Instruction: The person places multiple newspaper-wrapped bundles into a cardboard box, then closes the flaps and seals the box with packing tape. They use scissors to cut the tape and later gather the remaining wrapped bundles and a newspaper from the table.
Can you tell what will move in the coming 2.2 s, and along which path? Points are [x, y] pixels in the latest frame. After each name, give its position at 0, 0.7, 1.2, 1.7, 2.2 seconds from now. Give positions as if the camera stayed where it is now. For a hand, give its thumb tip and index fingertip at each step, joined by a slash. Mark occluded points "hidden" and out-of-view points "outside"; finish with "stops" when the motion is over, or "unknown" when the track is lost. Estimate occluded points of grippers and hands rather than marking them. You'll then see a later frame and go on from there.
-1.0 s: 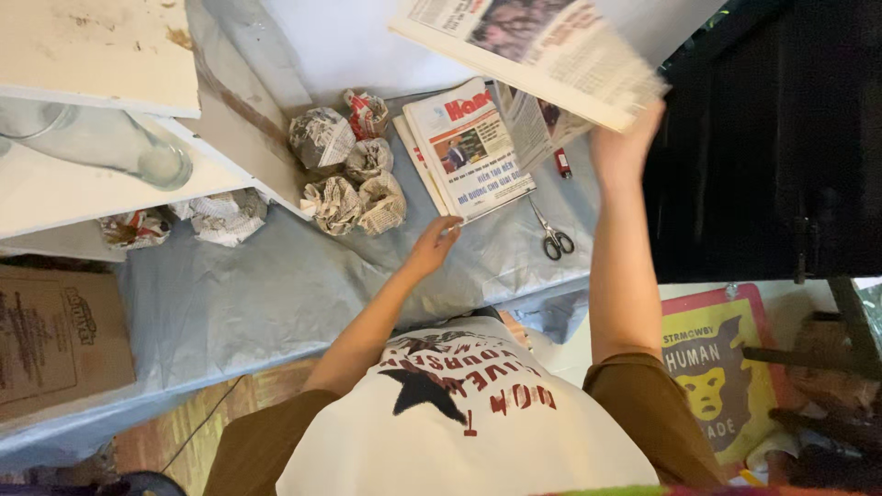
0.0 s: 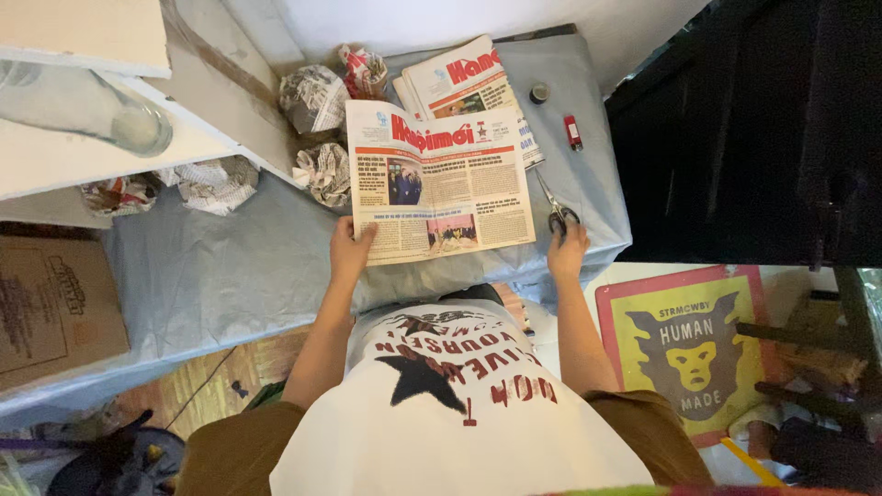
folded newspaper sheet: [440, 182] [476, 165] [503, 156] [506, 157] [481, 148]
black-handled scissors: [555, 209] [575, 225] [525, 191] [524, 187] [512, 192]
left hand: [378, 218]/[363, 212] [406, 214]/[407, 196] [425, 259]/[448, 229] [437, 267]/[444, 234] [471, 223]/[452, 177]
right hand: [554, 215]/[566, 201] [565, 216]/[562, 227] [492, 189]/[514, 168] [486, 192]/[498, 188] [476, 204]/[473, 194]

